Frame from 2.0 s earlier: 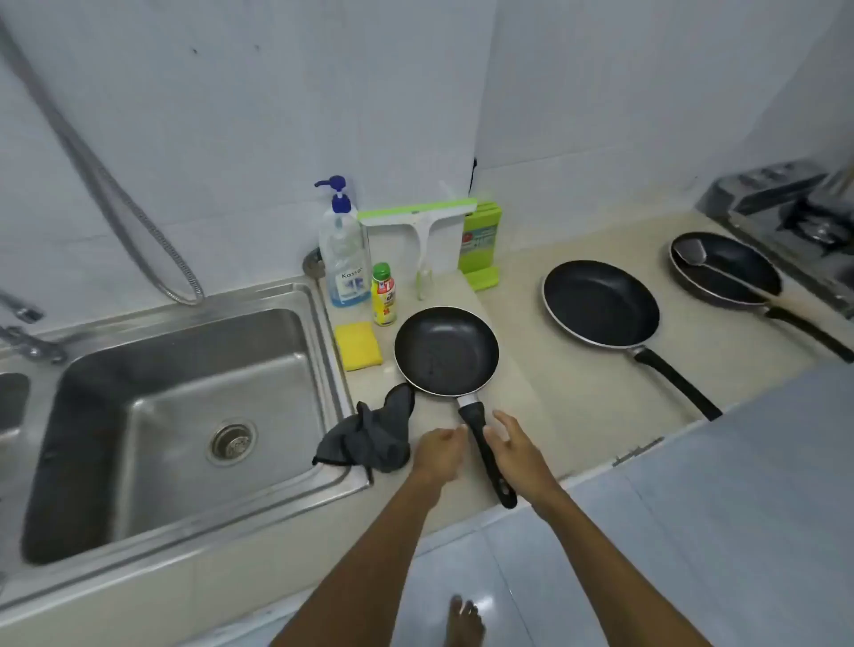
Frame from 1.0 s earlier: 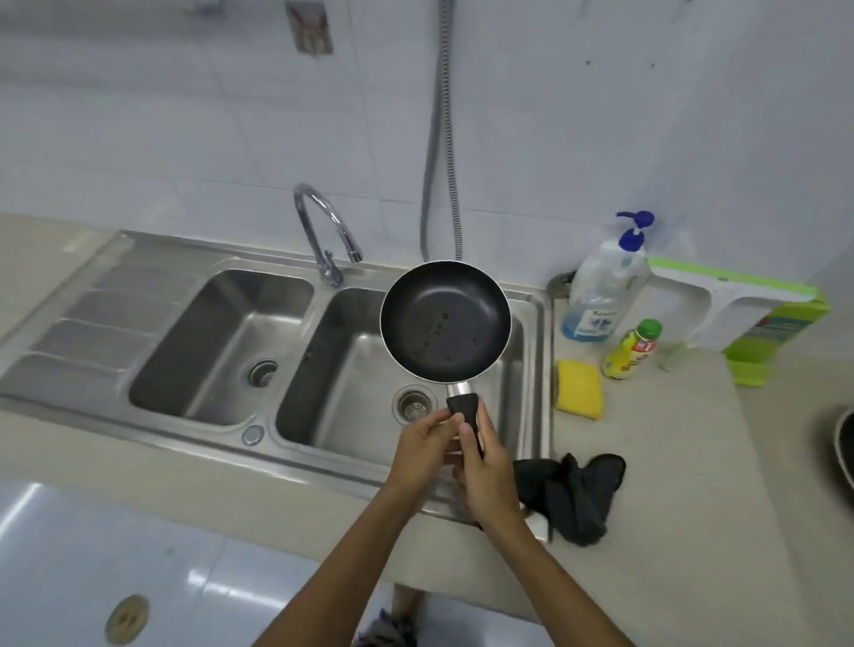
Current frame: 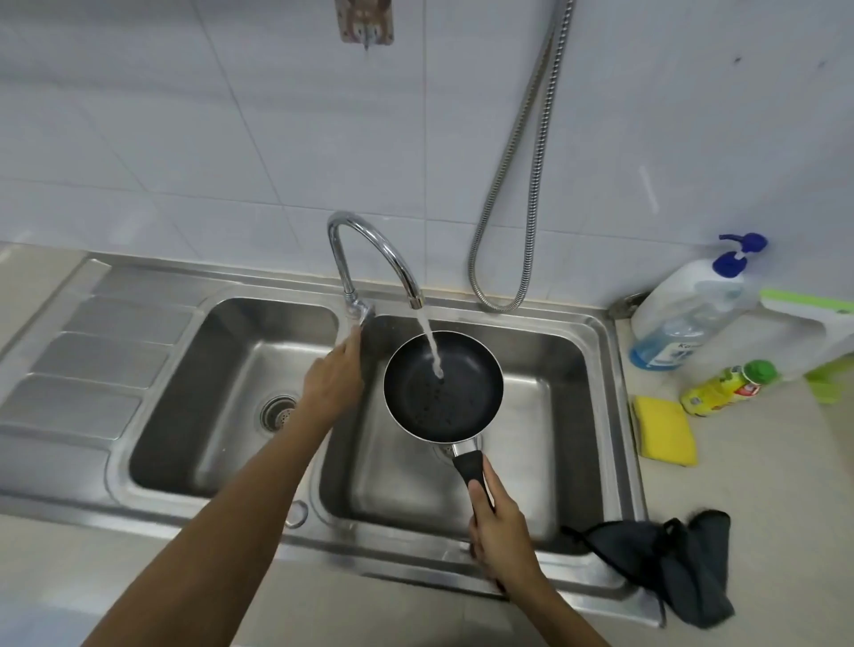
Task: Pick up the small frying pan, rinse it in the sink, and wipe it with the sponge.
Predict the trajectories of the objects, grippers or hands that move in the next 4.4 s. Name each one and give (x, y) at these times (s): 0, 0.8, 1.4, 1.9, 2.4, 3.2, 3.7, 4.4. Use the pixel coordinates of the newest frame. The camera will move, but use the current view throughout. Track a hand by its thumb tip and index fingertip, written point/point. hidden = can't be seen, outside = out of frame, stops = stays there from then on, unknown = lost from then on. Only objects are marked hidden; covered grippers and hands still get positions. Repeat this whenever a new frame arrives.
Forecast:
small black frying pan: (443, 387) (455, 372) (458, 370) (448, 368) (458, 370) (446, 382) (462, 380) (449, 391)
yellow sponge with green scouring side: (663, 430) (663, 430) (663, 430) (663, 430) (663, 430) (663, 430) (663, 430) (658, 411)
chrome faucet lever: (360, 317) (358, 327) (359, 326) (360, 301) (361, 292) stops
left hand: (348, 371)/(359, 327) (359, 367)/(356, 351) (365, 358)/(367, 353) (381, 297)/(380, 297) (409, 417)/(406, 413) (502, 455)/(503, 496) (513, 462)/(519, 487) (469, 469)/(473, 505)
right hand: (471, 483)/(474, 447) (491, 455)/(493, 423) (495, 450)/(497, 418) (486, 450)/(489, 417) (493, 458)/(495, 425) (496, 495)/(480, 472) (590, 473)/(590, 444) (652, 439)/(660, 414)

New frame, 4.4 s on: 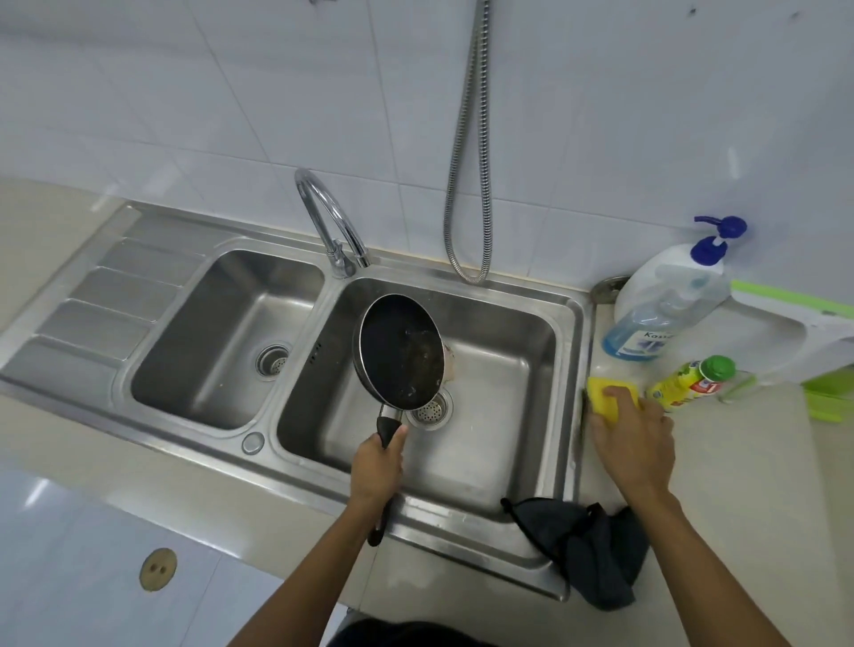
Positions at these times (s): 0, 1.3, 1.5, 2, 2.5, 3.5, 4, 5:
small black frying pan: (400, 352) (377, 345) (383, 340) (399, 339) (403, 336) (418, 349) (408, 338) (394, 326)
yellow sponge with green scouring side: (611, 399) (381, 352) (410, 351) (407, 352) (389, 360) (377, 349) (371, 335) (372, 357)
left hand: (403, 425)/(400, 458) (362, 423)/(343, 439) (363, 418)/(342, 432) (371, 420)/(355, 432) (366, 425)/(356, 432) (371, 433)/(360, 442) (371, 426)/(357, 439) (362, 415)/(346, 426)
right hand: (596, 424)/(611, 401) (396, 382)/(387, 368) (425, 384)/(417, 367) (383, 372)/(418, 348) (373, 374)/(401, 357) (370, 362)/(388, 345) (367, 347)/(385, 339) (371, 370)/(391, 381)

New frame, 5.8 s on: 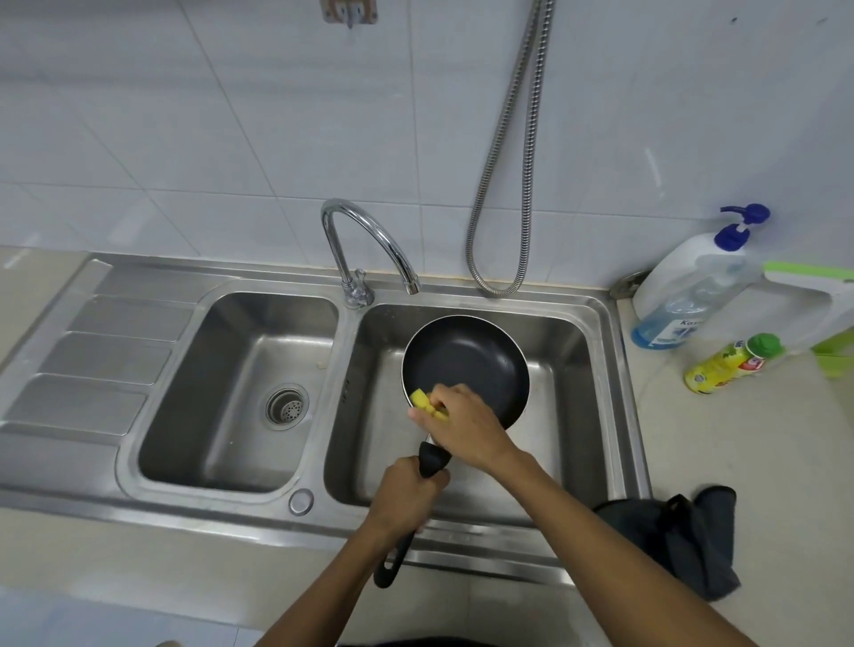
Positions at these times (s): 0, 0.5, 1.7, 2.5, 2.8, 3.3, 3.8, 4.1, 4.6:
small black frying pan: (466, 376) (419, 368) (423, 378) (446, 380) (451, 361) (461, 347) (457, 342) (451, 328) (441, 332)
yellow sponge with green scouring side: (427, 404) (494, 344) (510, 358) (630, 365) (637, 376) stops
chrome faucet lever: (358, 282) (358, 282) (358, 282) (358, 282) (358, 282) (358, 282) (358, 282) (359, 292) (362, 309)
left hand: (444, 475)/(437, 490) (418, 467)/(404, 481) (423, 475)/(412, 493) (448, 477)/(436, 488) (466, 431)/(458, 470) (477, 416)/(501, 433) (376, 371)/(361, 368) (378, 307)/(366, 268) (365, 370)/(359, 334)
right hand: (412, 410)/(437, 419) (488, 311)/(485, 314) (517, 316)/(506, 352) (605, 377)/(633, 353) (522, 369)/(544, 355) (470, 427)/(462, 419) (484, 425)/(484, 401) (482, 413)/(484, 385) (475, 415)/(474, 388)

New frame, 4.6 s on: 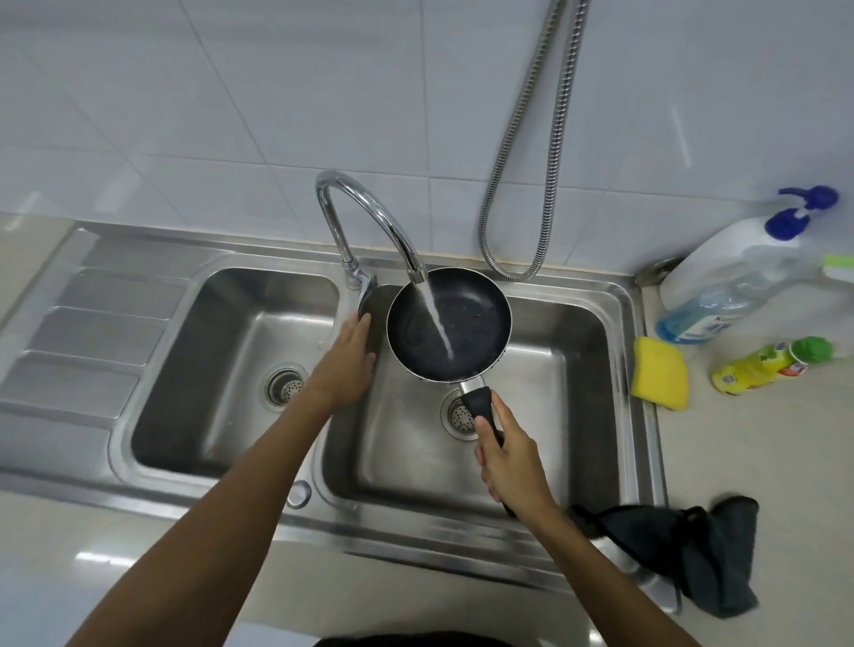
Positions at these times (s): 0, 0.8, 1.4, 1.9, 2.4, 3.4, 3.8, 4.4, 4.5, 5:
small black frying pan: (448, 324) (450, 339) (465, 332) (457, 345) (450, 333) (478, 338) (488, 323) (483, 336) (485, 339) (474, 373)
chrome faucet lever: (363, 293) (368, 300) (368, 300) (368, 300) (368, 300) (362, 301) (357, 296) (360, 261) stops
left hand: (366, 358)/(360, 319) (480, 423)/(496, 433) (493, 417)/(504, 425) (484, 429)/(495, 433) (479, 419)/(491, 422) (369, 342)/(369, 341) (366, 329)/(363, 322) (376, 292)/(384, 292) (403, 347)/(406, 353) (502, 449)/(517, 470)
right hand: (483, 415)/(483, 388) (480, 435)/(482, 403) (506, 430)/(497, 394) (499, 445)/(494, 408) (491, 434)/(485, 397) (526, 459)/(530, 396) (524, 451)/(528, 387) (523, 472)/(524, 402) (520, 468)/(526, 405) (515, 466)/(509, 474)

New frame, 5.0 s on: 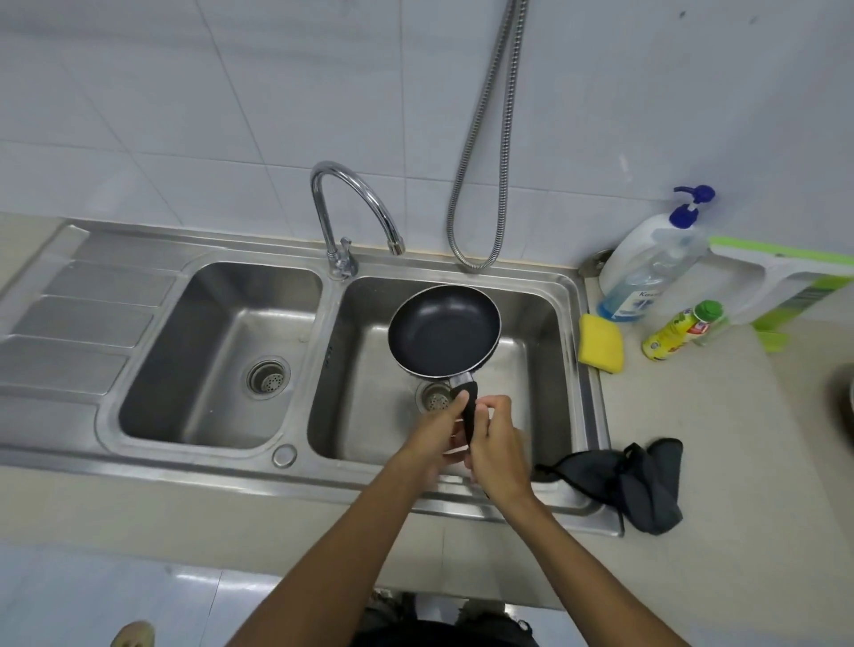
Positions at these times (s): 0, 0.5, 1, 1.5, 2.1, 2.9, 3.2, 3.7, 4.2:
small black frying pan: (444, 331) (475, 352) (506, 363) (537, 334) (487, 305) (466, 318) (495, 357) (493, 327) (502, 328)
dark gray cloth with yellow underside: (630, 480) (615, 471) (640, 432) (520, 303) (527, 326) (502, 358) (460, 331) (483, 373) (537, 304)
left hand: (469, 394)/(483, 415) (506, 431)/(505, 435) (525, 444)/(518, 465) (530, 445)/(520, 463) (472, 397)/(457, 422) (439, 406)/(422, 392) (440, 420)/(435, 396) (443, 402)/(430, 381) (453, 397)/(440, 374)
right hand: (480, 404)/(475, 412) (594, 473)/(603, 435) (649, 426)/(646, 407) (492, 323)/(494, 286) (505, 347)/(496, 320) (492, 371)/(497, 306) (444, 328)/(448, 320) (479, 370)/(475, 337) (535, 286)/(534, 278)

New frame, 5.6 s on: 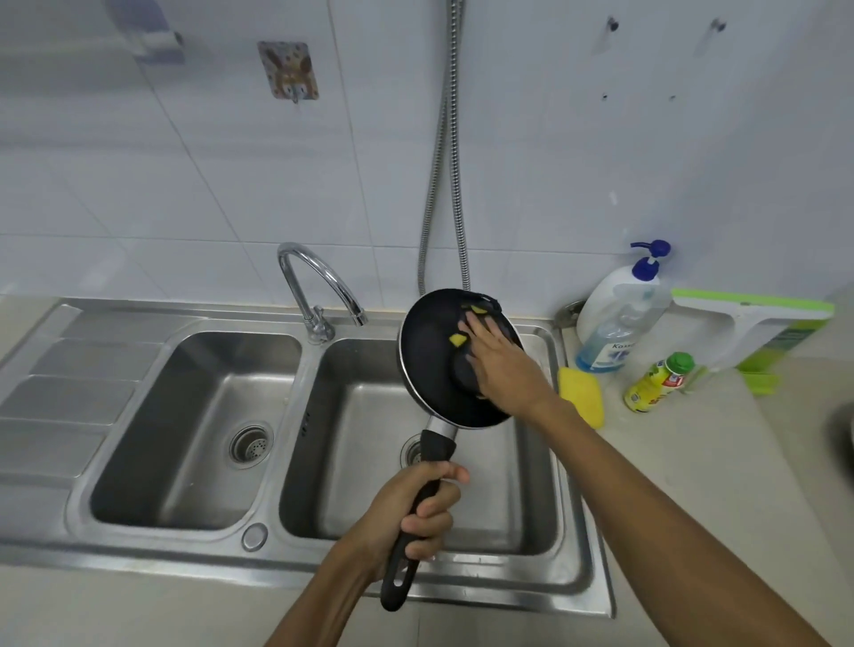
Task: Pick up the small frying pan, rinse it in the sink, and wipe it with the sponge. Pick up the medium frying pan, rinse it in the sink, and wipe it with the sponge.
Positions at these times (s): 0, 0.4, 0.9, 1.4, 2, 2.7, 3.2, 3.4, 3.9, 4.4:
small black frying pan: (460, 359) (469, 393) (465, 403) (526, 440) (774, 501) (818, 516) (793, 510) stops
dark gray cloth with yellow underside: (474, 350) (480, 420) (612, 545) (631, 557) stops
left hand: (456, 468)/(468, 479) (461, 497)/(468, 510) (468, 503)/(490, 514) (600, 530)/(613, 538) (809, 625)/(765, 588) (833, 639)/(780, 581) (815, 630)/(762, 574) (809, 629)/(764, 578) (807, 630)/(766, 593) outside
right hand: (471, 352)/(465, 324) (496, 395)/(480, 404) (598, 571)/(605, 536) (631, 554)/(611, 530) outside/(808, 618) outside/(827, 629) outside/(808, 620) outside/(810, 620) outside/(808, 621) outside

